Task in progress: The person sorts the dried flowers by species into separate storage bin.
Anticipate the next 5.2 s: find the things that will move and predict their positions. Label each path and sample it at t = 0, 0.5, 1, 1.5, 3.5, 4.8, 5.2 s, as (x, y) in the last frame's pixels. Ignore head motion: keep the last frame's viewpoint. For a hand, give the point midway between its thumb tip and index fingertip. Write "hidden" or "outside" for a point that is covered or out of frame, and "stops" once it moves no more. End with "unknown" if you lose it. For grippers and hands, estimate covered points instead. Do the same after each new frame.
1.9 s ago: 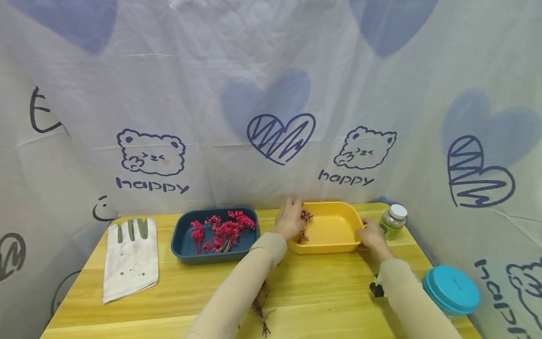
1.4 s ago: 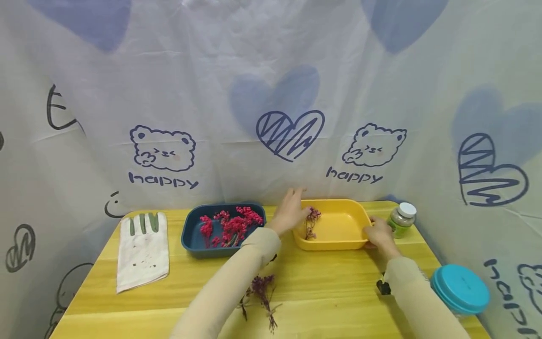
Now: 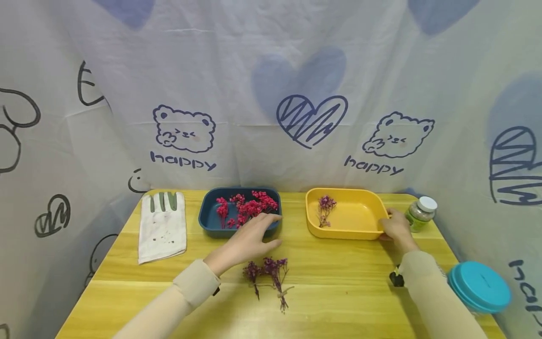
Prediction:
small purple dried flower sprig: (253, 276) (253, 276) (255, 278) (254, 278) (303, 204) (336, 207) (339, 211)
left hand: (280, 226) (263, 254) (261, 266) (255, 267) (302, 196) (336, 199) (341, 203)

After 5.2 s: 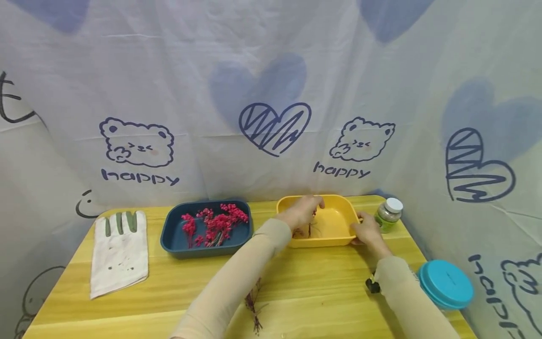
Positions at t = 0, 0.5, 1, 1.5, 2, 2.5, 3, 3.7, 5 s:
tied purple dried flower bunch: (252, 301) (252, 301) (252, 301) (252, 301) (252, 301) (252, 301) (252, 301) (248, 297) (278, 250)
left hand: (313, 210) (314, 213) (316, 209) (299, 197) (283, 205) (271, 240) (256, 270) (247, 285) (278, 237)

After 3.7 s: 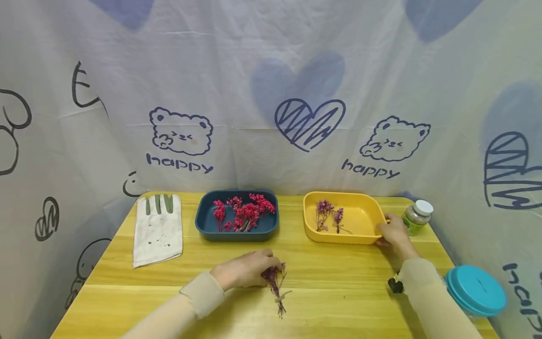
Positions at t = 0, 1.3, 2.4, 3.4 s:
tied purple dried flower bunch: (275, 282) (307, 240) (350, 209) (357, 213)
left hand: (273, 272) (305, 229) (343, 198) (351, 200)

